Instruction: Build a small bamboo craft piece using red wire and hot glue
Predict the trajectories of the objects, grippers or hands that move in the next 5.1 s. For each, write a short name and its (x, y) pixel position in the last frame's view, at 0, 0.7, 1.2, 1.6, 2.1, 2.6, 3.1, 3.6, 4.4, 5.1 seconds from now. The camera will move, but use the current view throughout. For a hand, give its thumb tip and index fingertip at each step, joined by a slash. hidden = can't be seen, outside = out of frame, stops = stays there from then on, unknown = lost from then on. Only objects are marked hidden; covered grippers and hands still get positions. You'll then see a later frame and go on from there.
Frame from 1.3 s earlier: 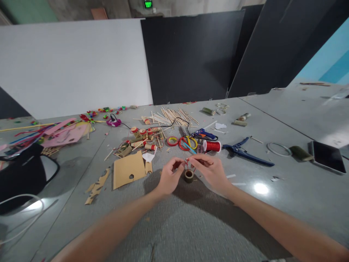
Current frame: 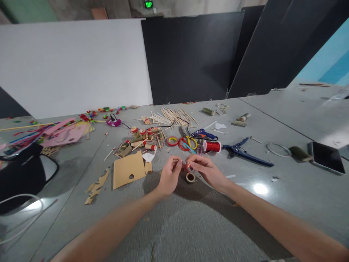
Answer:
right hand: (191, 163)/(189, 167) (190, 167)/(190, 174) (189, 166)/(190, 173) (188, 167)/(189, 172) (187, 168)/(188, 168) (187, 166)/(188, 170) (187, 168)/(190, 174) (187, 168)/(190, 173) (185, 169)/(187, 170) (188, 166)/(187, 171)

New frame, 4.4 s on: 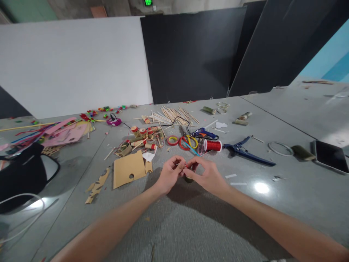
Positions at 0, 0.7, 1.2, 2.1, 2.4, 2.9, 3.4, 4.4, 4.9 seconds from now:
right hand: (185, 169)/(187, 169) (189, 166)/(187, 170) (189, 166)/(188, 171) (189, 166)/(188, 166) (189, 173)/(183, 170) (186, 172)/(186, 172) (188, 171)/(185, 170) (191, 170)/(182, 163) (191, 170)/(182, 164)

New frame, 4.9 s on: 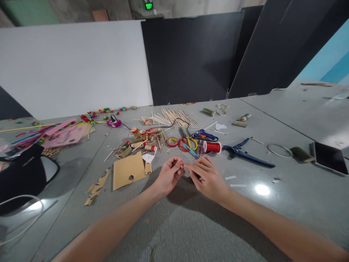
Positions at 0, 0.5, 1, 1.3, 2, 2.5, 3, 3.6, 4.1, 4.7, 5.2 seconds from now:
thin red wire: (182, 165) (181, 166) (182, 168) (182, 166) (186, 170) (187, 168) (187, 171) (187, 171) (187, 171) (186, 171) (187, 169)
left hand: (182, 161)/(181, 164) (182, 160)/(180, 162) (181, 160)/(179, 162) (182, 161)/(180, 163) (183, 164)/(183, 167) (184, 164)/(187, 168) (185, 166)/(186, 169) (185, 166)/(185, 169) (185, 164)/(185, 168) (184, 163)/(184, 167) (182, 162)/(183, 166)
right hand: (190, 171)/(181, 166) (191, 171)/(181, 168) (191, 170)/(182, 170) (192, 169)/(184, 169) (193, 172)/(190, 178) (195, 173)/(195, 182) (193, 175)/(194, 184) (193, 175)/(193, 184) (193, 174)/(194, 183) (191, 180)/(188, 183) (192, 173)/(193, 177)

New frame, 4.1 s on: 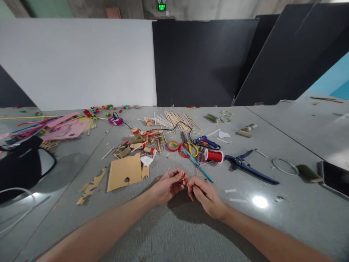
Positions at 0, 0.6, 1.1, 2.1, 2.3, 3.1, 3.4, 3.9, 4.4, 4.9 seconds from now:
right hand: (192, 184)/(191, 194) (189, 190)/(186, 193) (191, 182)/(191, 187) (192, 179)/(192, 184) (193, 179)/(193, 184) (192, 180)/(191, 184) (191, 179)/(190, 175) (191, 179)/(189, 174) stops

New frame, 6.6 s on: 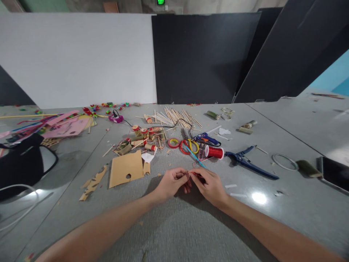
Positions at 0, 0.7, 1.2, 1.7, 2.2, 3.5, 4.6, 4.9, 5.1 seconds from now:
left hand: (192, 176)/(191, 179) (189, 175)/(187, 184) (188, 176)/(185, 187) (186, 180)/(184, 188) (187, 177)/(183, 186) (188, 176)/(184, 186) (187, 181)/(183, 186) (189, 182)/(184, 188) (191, 180)/(184, 187)

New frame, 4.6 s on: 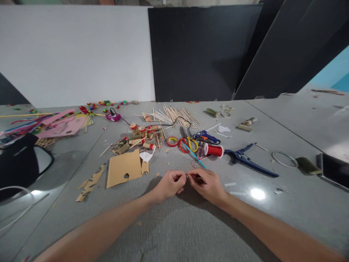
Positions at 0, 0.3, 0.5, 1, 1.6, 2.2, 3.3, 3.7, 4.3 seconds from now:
left hand: (186, 180)/(182, 185) (188, 180)/(183, 187) (190, 178)/(183, 186) (188, 175)/(182, 184) (189, 178)/(182, 185) (190, 181)/(182, 188) (186, 169)/(185, 172) (187, 172)/(187, 171) (186, 172)/(187, 170)

